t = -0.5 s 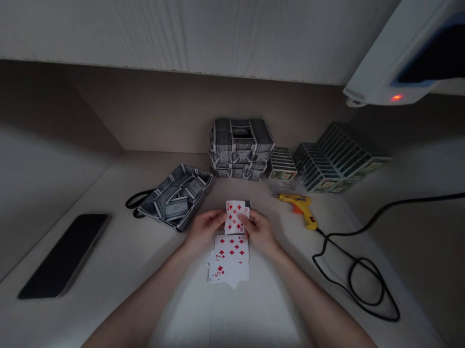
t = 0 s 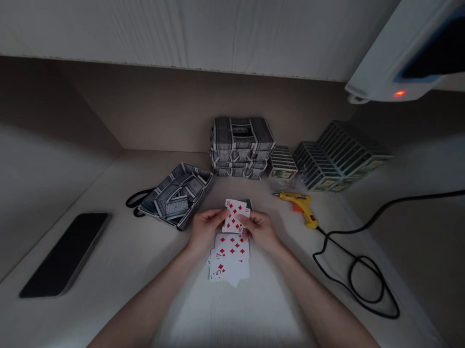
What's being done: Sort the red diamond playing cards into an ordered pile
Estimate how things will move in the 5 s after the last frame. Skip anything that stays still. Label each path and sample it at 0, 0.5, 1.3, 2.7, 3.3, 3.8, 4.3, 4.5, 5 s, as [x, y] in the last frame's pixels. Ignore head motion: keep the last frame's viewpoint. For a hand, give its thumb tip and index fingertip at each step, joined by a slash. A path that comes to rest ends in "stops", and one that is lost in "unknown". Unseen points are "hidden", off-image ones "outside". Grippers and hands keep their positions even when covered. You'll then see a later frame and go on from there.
left hand: [230, 212]/[230, 214] [228, 212]/[228, 217] [227, 213]/[222, 229] [229, 216]/[226, 225] stops
right hand: [238, 216]/[241, 227] [236, 219]/[240, 230] [232, 228]/[240, 238] [240, 216]/[241, 222] [239, 218]/[241, 225] [235, 223]/[238, 228] [239, 218]/[238, 219] stops

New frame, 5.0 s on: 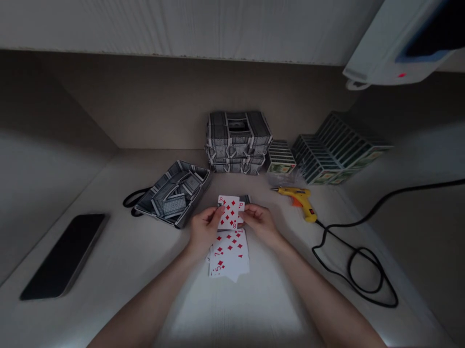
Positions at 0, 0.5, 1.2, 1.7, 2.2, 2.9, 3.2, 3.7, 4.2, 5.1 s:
pair of red diamond playing cards (eight on top): [230, 213] [231, 212] [240, 215] [237, 212] [238, 214] [239, 218] [239, 217] [230, 211] [232, 212] [237, 217]
left hand: [224, 210]/[224, 219] [227, 214]/[222, 227] [235, 228]/[238, 230] [230, 223]/[231, 222] [232, 226]/[233, 228] [234, 231]/[241, 227] [235, 229]/[237, 231] [227, 219]/[225, 227] [230, 220]/[226, 233] [233, 220]/[232, 231]
right hand: [239, 213]/[237, 213] [241, 213]/[239, 214] [243, 215]/[241, 211] [244, 213]/[241, 211] [243, 214]/[241, 212] [245, 215]/[239, 209] [246, 213]/[241, 209] [240, 215]/[235, 216] [244, 215]/[239, 212] [251, 204]/[235, 215]

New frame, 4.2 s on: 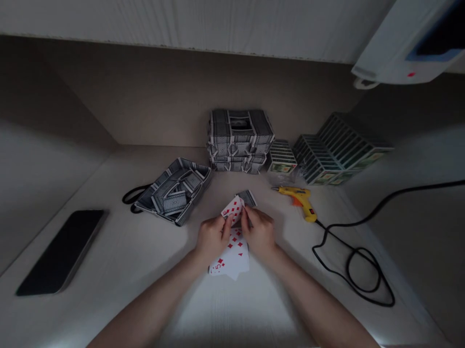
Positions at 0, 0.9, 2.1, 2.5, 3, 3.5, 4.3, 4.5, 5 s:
pair of red diamond playing cards (eight on top): [233, 210] [238, 215] [234, 216] [234, 219] [233, 219] [232, 221] [227, 226] [226, 228] [230, 232]
left hand: [231, 218]/[226, 231] [234, 218]/[233, 229] [231, 214]/[231, 222] [228, 213]/[230, 209] [228, 212]/[227, 205] [227, 212]/[227, 207] [224, 211]/[224, 211] [223, 213]/[223, 214] [222, 218]/[227, 219]
right hand: [245, 214]/[240, 210] [252, 202]/[236, 213] [243, 208]/[238, 209] [243, 210]/[238, 206] [241, 210]/[236, 207] [241, 211]/[238, 209] [237, 216]/[233, 218] [237, 219]/[234, 222] [239, 208]/[226, 230]

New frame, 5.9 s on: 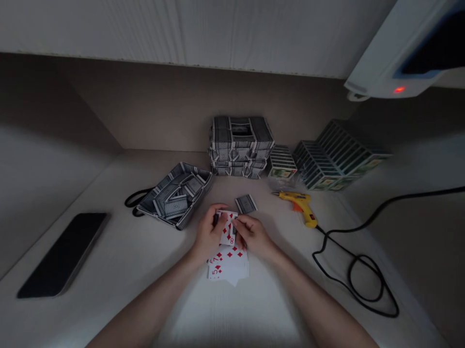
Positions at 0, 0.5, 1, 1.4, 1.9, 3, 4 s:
left hand: [225, 215]/[226, 209] [227, 216]/[226, 216] [226, 216]/[225, 216] [223, 215]/[226, 211] [225, 217]/[227, 215] [223, 216]/[228, 215] [221, 219]/[227, 221]
right hand: [233, 221]/[237, 232] [231, 223]/[233, 233] [230, 223]/[231, 233] [235, 220]/[237, 228] [242, 215]/[241, 214] [236, 221]/[236, 228] [237, 222]/[237, 225]

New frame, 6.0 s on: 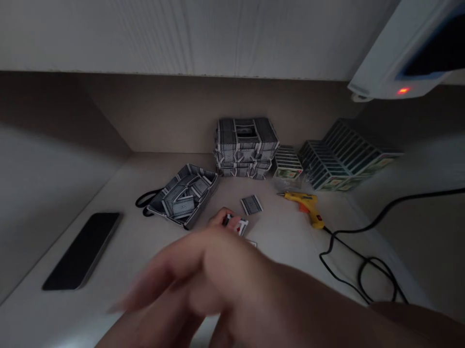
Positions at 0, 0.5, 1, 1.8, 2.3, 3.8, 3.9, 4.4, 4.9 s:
pair of red diamond playing cards (eight on top): [236, 224] [236, 230] [234, 224] [234, 227] [233, 227] [230, 228] [230, 228] [230, 232] [228, 235]
left hand: [237, 219]/[236, 222] [238, 220]/[236, 223] [232, 217]/[231, 218] [231, 215]/[231, 217] [230, 212]/[230, 220] [227, 215]/[229, 222] [227, 215]/[229, 222] [232, 215]/[231, 220] [233, 216]/[224, 227]

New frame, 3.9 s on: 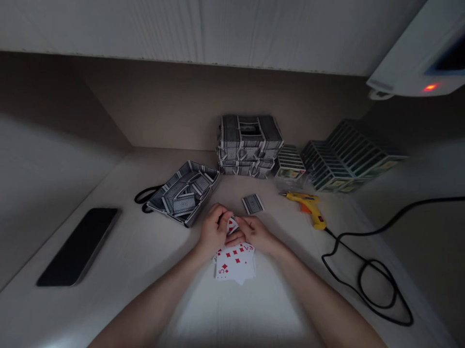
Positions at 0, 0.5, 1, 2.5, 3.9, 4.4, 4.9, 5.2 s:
pair of red diamond playing cards (eight on top): [232, 226] [231, 230] [230, 233] [234, 206] stops
right hand: [232, 218]/[229, 227] [234, 218]/[234, 230] [235, 222]/[238, 234] [245, 207]/[244, 211] [232, 224]/[244, 205] [236, 223]/[232, 225] [235, 222]/[234, 225] [235, 223]/[235, 224]

